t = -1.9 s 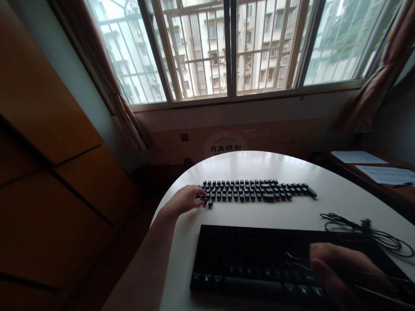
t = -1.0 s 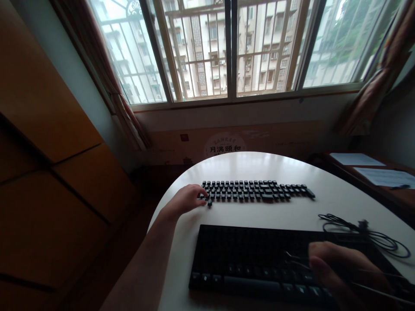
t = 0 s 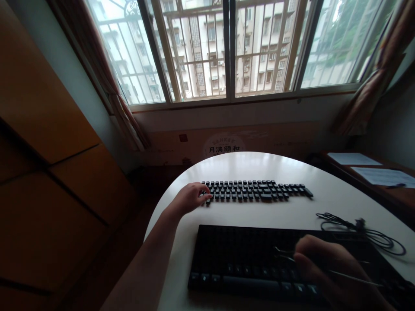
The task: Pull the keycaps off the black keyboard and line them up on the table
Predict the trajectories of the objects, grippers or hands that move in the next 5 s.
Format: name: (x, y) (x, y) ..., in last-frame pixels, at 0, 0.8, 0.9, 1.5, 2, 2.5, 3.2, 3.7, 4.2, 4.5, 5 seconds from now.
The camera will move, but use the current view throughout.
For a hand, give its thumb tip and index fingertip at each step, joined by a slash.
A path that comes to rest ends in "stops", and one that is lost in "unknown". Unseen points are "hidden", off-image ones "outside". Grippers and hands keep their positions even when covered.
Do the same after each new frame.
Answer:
wire keycap puller: (311, 263) (249, 247) (243, 244) (247, 247) (243, 255) (239, 265) (264, 240) (280, 222) (274, 225) (286, 218) (281, 219)
black keycap: hidden hidden hidden hidden hidden hidden (245, 248) (261, 214) (253, 213) (235, 195) (213, 194)
left hand: (210, 196)/(210, 197) (253, 232)/(250, 227) (252, 235)/(249, 229) (252, 217)/(247, 227) (241, 207)/(238, 223) (237, 212)/(234, 218) (237, 211)/(233, 222) (251, 218)/(251, 212) (247, 216)/(252, 216) (232, 201)/(238, 194) (216, 197)/(219, 195)
right hand: (295, 257)/(300, 268) (245, 253)/(247, 257) (238, 250)/(240, 254) (236, 255)/(240, 259) (234, 268)/(241, 269) (234, 279)/(240, 278) (255, 246)/(257, 249) (270, 224)/(269, 226) (267, 227)/(264, 227) (273, 214)/(272, 218) (271, 217)/(271, 220)

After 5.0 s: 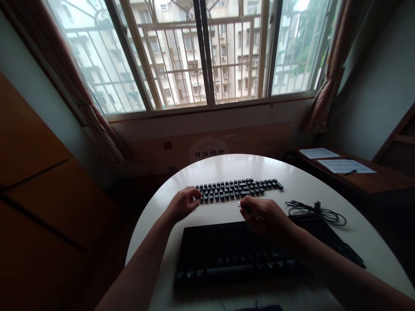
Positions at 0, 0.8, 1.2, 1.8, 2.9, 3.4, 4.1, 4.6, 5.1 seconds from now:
wire keycap puller: (252, 212) (248, 219) (247, 219) (240, 222) (224, 255) (237, 221) (240, 216) (242, 217) (242, 219)
black keycap: hidden hidden hidden hidden hidden (225, 233) (229, 213) (228, 216) (200, 189)
left hand: (198, 201)/(201, 199) (197, 208)/(202, 206) (197, 207)/(201, 203) (210, 202)/(208, 204) (231, 223)/(227, 223) (229, 221)/(225, 223) (228, 220)/(231, 215) (229, 223)/(229, 219) (200, 192)/(204, 190)
right hand: (243, 211)/(243, 214) (239, 221)/(242, 224) (239, 222)/(242, 224) (232, 225)/(236, 230) (217, 269)/(222, 263) (231, 225)/(232, 229) (233, 218)/(233, 217) (232, 220)/(234, 219) (233, 219)/(237, 219)

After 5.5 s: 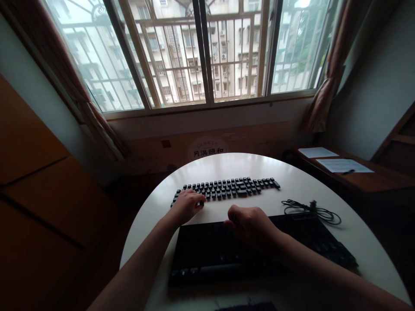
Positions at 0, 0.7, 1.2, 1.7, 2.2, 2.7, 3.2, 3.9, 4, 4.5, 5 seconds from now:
wire keycap puller: (235, 220) (235, 221) (233, 222) (235, 222) (231, 229) (228, 234) (224, 247) (238, 216) (236, 216) (245, 210) (244, 214)
black keycap: hidden hidden hidden hidden hidden hidden hidden (224, 235) (222, 231) (228, 216) (226, 215)
left hand: (201, 205)/(206, 203) (199, 207)/(202, 204) (200, 205)/(202, 201) (198, 197)/(198, 197) (223, 220)/(217, 222) (223, 224)/(216, 225) (226, 224)/(216, 224) (225, 223)/(215, 224) (224, 221)/(216, 222) (226, 221)/(229, 216) (227, 221)/(228, 213)
right hand: (227, 222)/(232, 223) (226, 225)/(232, 224) (226, 225)/(232, 225) (226, 225)/(232, 225) (223, 234)/(227, 237) (220, 238)/(227, 244) (217, 263)/(224, 260) (231, 216)/(233, 226) (230, 214)/(233, 223) (233, 210)/(235, 215) (232, 218)/(237, 220)

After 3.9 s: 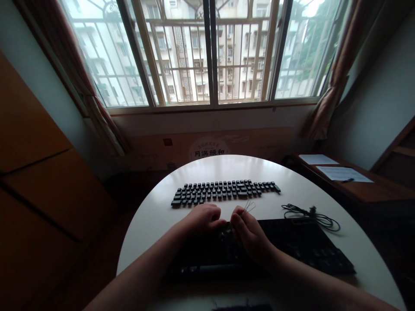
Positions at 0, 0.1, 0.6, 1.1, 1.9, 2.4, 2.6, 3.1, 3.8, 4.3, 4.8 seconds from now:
wire keycap puller: (239, 217) (237, 217) (247, 211) (246, 215) (251, 208) (250, 208) (251, 208) (251, 208) (250, 208) (248, 206) (249, 203)
black keycap: (225, 235) (223, 231) (229, 215) (228, 215) (201, 192) (208, 205) stops
left hand: (225, 223)/(215, 224) (225, 221)/(216, 222) (227, 221)/(231, 217) (228, 222)/(229, 214) (202, 193)/(205, 191) (207, 209)/(211, 205) (206, 209)/(210, 204) (206, 204)/(208, 201) (206, 203)/(207, 199) (228, 222)/(226, 220) (230, 220)/(223, 224)
right hand: (232, 216)/(234, 227) (232, 214)/(234, 224) (235, 211)/(237, 215) (234, 218)/(238, 220) (241, 206)/(246, 211) (239, 208)/(245, 213) (240, 207)/(246, 212) (240, 208)/(246, 213) (240, 209)/(246, 213) (240, 205)/(244, 210) (241, 201)/(245, 207)

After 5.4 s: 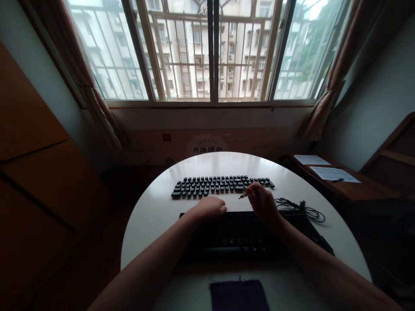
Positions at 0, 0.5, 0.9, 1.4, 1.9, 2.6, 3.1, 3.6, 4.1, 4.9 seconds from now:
wire keycap puller: (250, 193) (236, 217) (236, 220) (239, 226) (235, 235) (238, 235) (248, 225) (251, 211) (261, 204) (243, 214)
black keycap: hidden hidden hidden hidden hidden hidden (228, 235) (231, 207) (228, 201) (225, 206)
left hand: (225, 209)/(222, 215) (225, 210)/(222, 216) (227, 209)/(222, 215) (227, 210)/(221, 216) (227, 210)/(221, 216) (227, 209)/(220, 216) (228, 208)/(221, 215) (234, 203)/(230, 212) (229, 201)/(228, 210) (226, 208)/(224, 217)
right hand: (246, 191)/(248, 197) (228, 222)/(233, 228) (226, 226)/(232, 231) (227, 229)/(234, 234) (226, 239)/(234, 242) (228, 235)/(234, 243) (235, 225)/(240, 236) (244, 210)/(244, 215) (258, 203)/(251, 206) (228, 212)/(225, 208)

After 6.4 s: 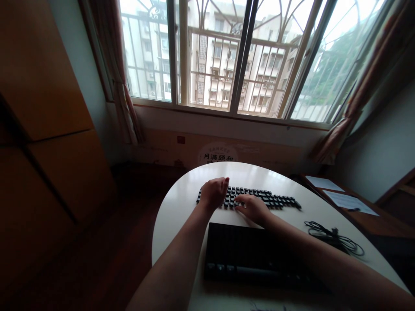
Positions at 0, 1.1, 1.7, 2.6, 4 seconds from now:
wire keycap puller: (252, 207) (295, 239) (286, 237) (288, 242) (295, 236)
left hand: (227, 179)/(225, 190) (250, 205)/(241, 212) (255, 227)/(242, 224) (256, 230)/(242, 225) (266, 225)/(251, 225)
right hand: (238, 207)/(235, 202) (288, 247)/(285, 246) (280, 242)/(284, 250) (280, 252)/(285, 257) (284, 232)/(285, 239)

